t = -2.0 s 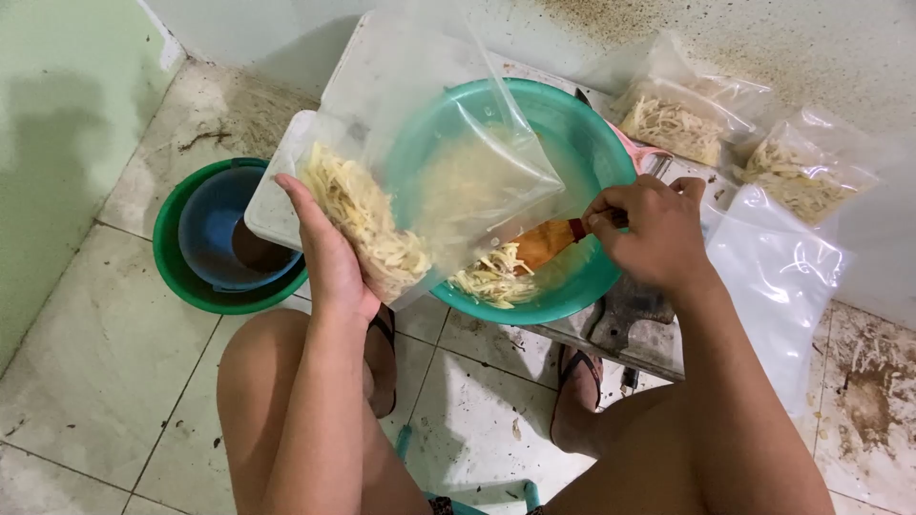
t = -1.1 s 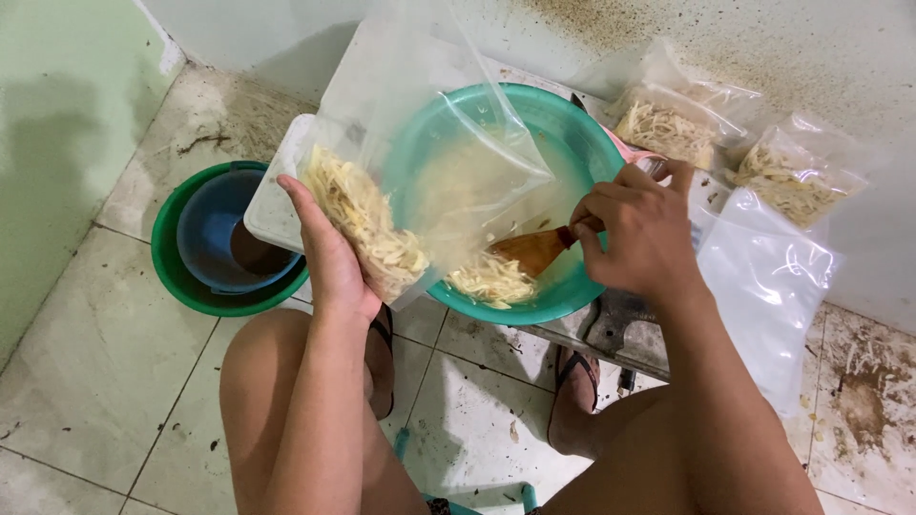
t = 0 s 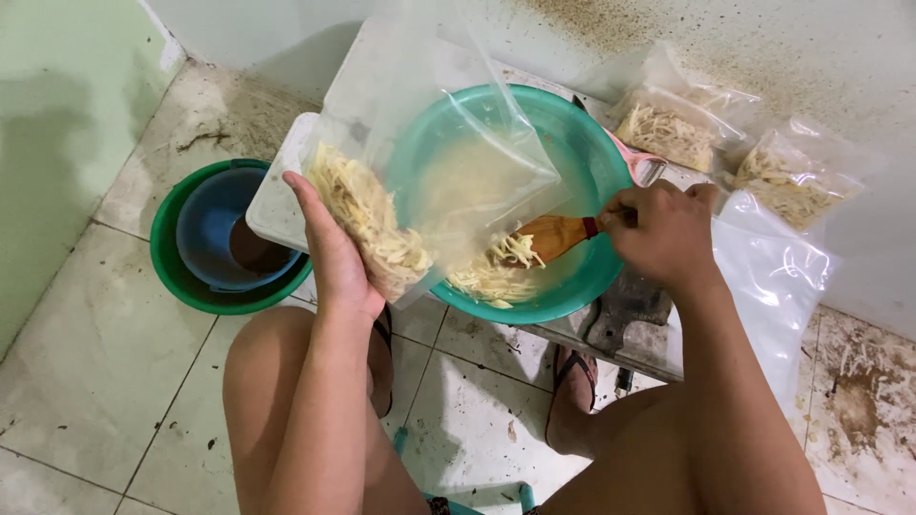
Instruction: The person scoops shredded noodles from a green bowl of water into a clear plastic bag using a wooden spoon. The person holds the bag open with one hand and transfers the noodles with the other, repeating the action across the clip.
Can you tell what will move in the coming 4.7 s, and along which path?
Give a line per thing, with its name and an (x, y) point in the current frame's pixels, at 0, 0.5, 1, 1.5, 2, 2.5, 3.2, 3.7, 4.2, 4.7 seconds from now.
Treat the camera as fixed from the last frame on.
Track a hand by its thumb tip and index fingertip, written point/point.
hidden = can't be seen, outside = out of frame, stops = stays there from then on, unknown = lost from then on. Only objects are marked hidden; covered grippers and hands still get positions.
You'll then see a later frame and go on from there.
clear plastic bag of noodles: (415, 179) (416, 180) (436, 183) (454, 196) (490, 202) (485, 178) (470, 169) (430, 156) (421, 113) (391, 98)
wooden spoon: (581, 229) (573, 237) (551, 252) (660, 201) (707, 182) (524, 132) (590, 129) (728, 128) (565, 156) (558, 188)
left hand: (280, 141)/(330, 143) (284, 144)/(332, 144) (300, 157)/(318, 151) (325, 179)/(305, 167) (365, 183)/(357, 162) (363, 204)/(377, 179) (403, 197)/(377, 180) (355, 185)/(301, 204) (347, 112)/(417, 115) (384, 145)/(413, 146)
right hand: (616, 223)/(608, 219) (595, 226)/(599, 224) (568, 229)/(588, 244) (685, 195)/(677, 199) (764, 179)/(745, 175) (562, 130)/(584, 63) (641, 102)/(698, 71) (807, 155)/(807, 146) (594, 171)/(597, 148) (593, 182)/(588, 187)

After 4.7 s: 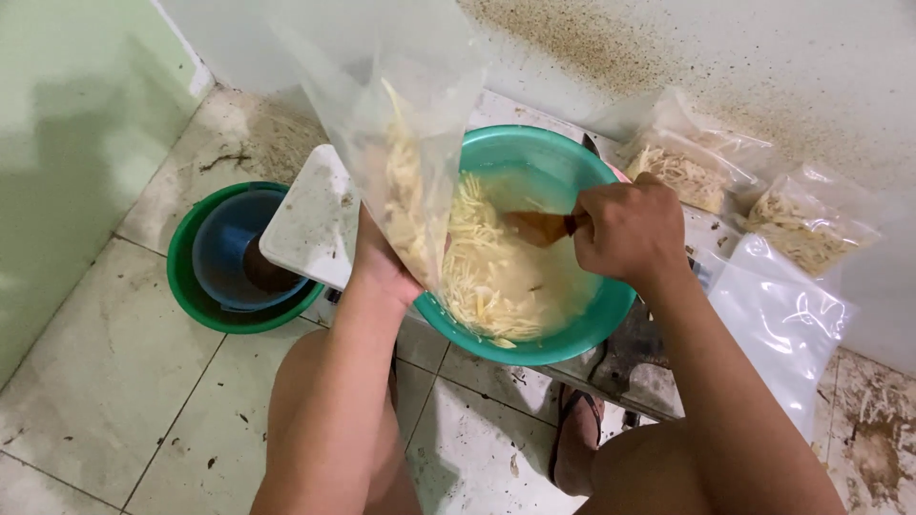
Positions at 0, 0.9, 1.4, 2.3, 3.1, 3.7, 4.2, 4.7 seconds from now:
clear plastic bag of noodles: (401, 136) (419, 146) (433, 144) (403, 155) (394, 145) (394, 146) (404, 150) (417, 154)
wooden spoon: (563, 225) (599, 261) (615, 284) (615, 284) (615, 284) (603, 289) (575, 256) (563, 273)
left hand: (392, 179)/(420, 182) (401, 186)/(433, 191) (399, 177)/(434, 182) (376, 172)/(419, 181) (376, 159)/(433, 175) (361, 167)/(417, 176) (356, 170)/(414, 177) (366, 174)/(419, 178)
right hand: (597, 221)/(592, 226) (638, 259)/(621, 256) (526, 290)/(525, 298) (632, 255)/(637, 244) (680, 310)/(674, 294) (625, 294)/(655, 286) (585, 253)/(599, 252) (574, 268)/(585, 268)

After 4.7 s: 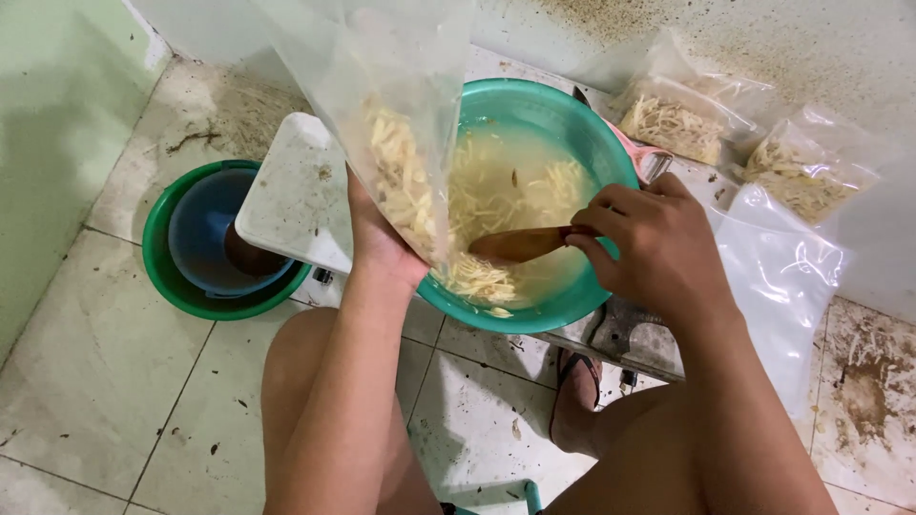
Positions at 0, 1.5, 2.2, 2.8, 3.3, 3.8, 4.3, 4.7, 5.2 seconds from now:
wooden spoon: (558, 237) (534, 246) (559, 232) (550, 252) (559, 246) (528, 249) (531, 254) (551, 240) (556, 247)
left hand: (338, 140)/(399, 142) (336, 134)/(395, 130) (329, 132)/(389, 123) (335, 133)/(393, 122) (334, 133)/(393, 118) (339, 132)/(395, 116) (337, 131)/(391, 112) (332, 131)/(388, 106) (331, 130)/(385, 102)
right hand: (569, 231)/(581, 230) (545, 242)/(555, 238) (568, 228)/(579, 221) (554, 242)/(569, 237) (569, 236)/(578, 232) (539, 245)/(550, 243) (547, 247)/(553, 245) (566, 237)/(568, 231) (568, 238)/(573, 235)

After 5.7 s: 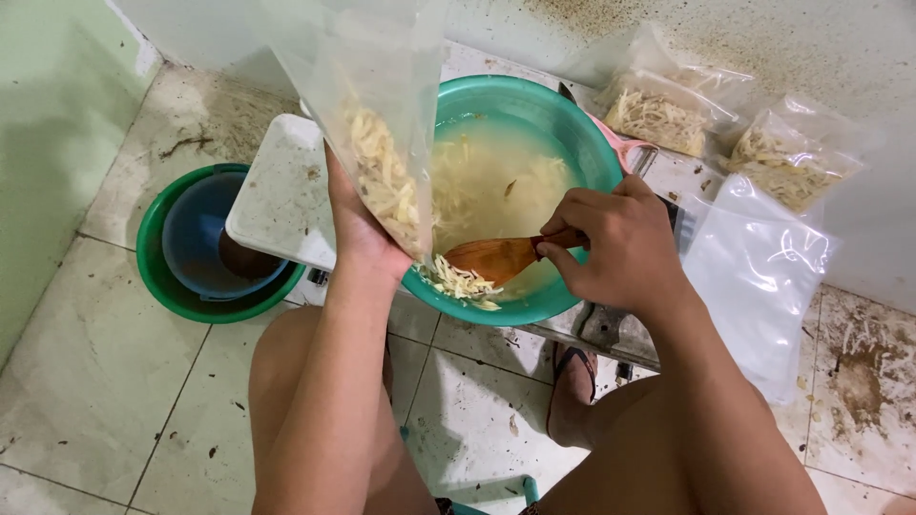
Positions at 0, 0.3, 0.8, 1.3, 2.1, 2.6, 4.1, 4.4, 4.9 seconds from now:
clear plastic bag of noodles: (372, 114) (380, 111) (358, 105) (385, 115) (484, 161) (498, 181) (533, 182) (530, 180) (532, 170)
wooden spoon: (532, 249) (529, 252) (576, 229) (612, 212) (705, 157) (868, 113) (608, 224) (616, 213) (675, 218)
left hand: (312, 124)/(368, 94) (314, 125)/(366, 90) (299, 118)/(357, 79) (286, 124)/(320, 84) (362, 158)/(353, 155) (381, 169)/(356, 167) (455, 197)/(439, 179) (449, 193)/(426, 183) (432, 188)/(414, 181)
right hand: (540, 241)/(553, 239) (538, 242)/(549, 246) (623, 239)/(597, 212) (670, 207)/(665, 157) (777, 144)/(773, 136) outside (633, 225)/(666, 191) (674, 215)/(682, 185) (711, 192)/(756, 176)

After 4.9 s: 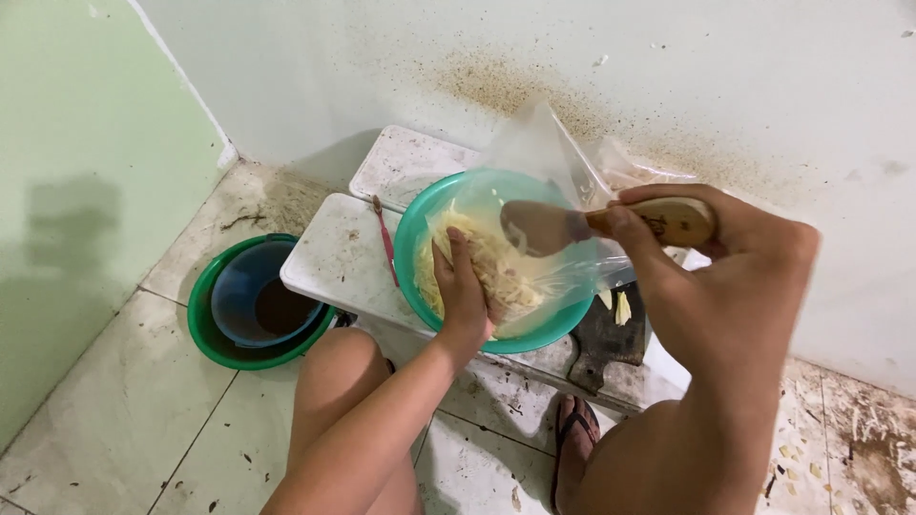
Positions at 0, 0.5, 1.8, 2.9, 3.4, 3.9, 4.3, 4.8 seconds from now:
clear plastic bag of noodles: (522, 229) (513, 217) (506, 216) (496, 208) (508, 228) (523, 226) (501, 207) (508, 203)
wooden spoon: (587, 225) (574, 228) (659, 183) (638, 184) (603, 190) (563, 200) (618, 194) (577, 211)
left hand: (449, 234)/(435, 239) (440, 231)/(428, 231) (440, 219)/(408, 221) (429, 217)/(402, 220) (442, 221)/(413, 222) (449, 225)/(416, 222) (426, 218)/(401, 226) (433, 216)/(404, 222)
right hand: (603, 210)/(623, 199) (602, 213)/(615, 201) (747, 165)/(759, 168) (722, 166)/(743, 167) (674, 170)/(677, 173) (613, 182)/(623, 179) (674, 172)/(690, 171) (611, 191)/(629, 180)

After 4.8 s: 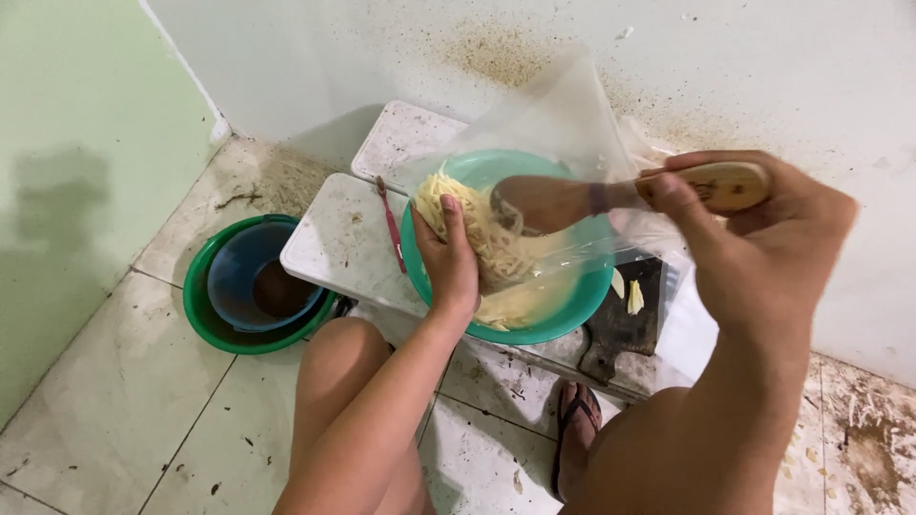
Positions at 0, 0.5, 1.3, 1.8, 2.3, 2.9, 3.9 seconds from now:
clear plastic bag of noodles: (522, 186) (482, 164) (488, 180) (491, 182) (492, 184) (504, 197) (503, 197)
wooden spoon: (605, 197) (728, 179) (623, 248) (613, 253) (613, 253) (604, 254) (619, 252)
left hand: (445, 200)/(410, 205) (422, 168)/(368, 152) (469, 172)/(419, 130) (473, 176)/(422, 133) (477, 178)/(426, 134) (487, 185)/(432, 156) (484, 183)/(435, 142)
right hand: (645, 177)/(666, 165) (827, 166)/(826, 164) (666, 228)/(665, 230) (649, 232)/(651, 236) (651, 233)/(652, 234) (635, 238)/(637, 235) (652, 233)/(658, 231)

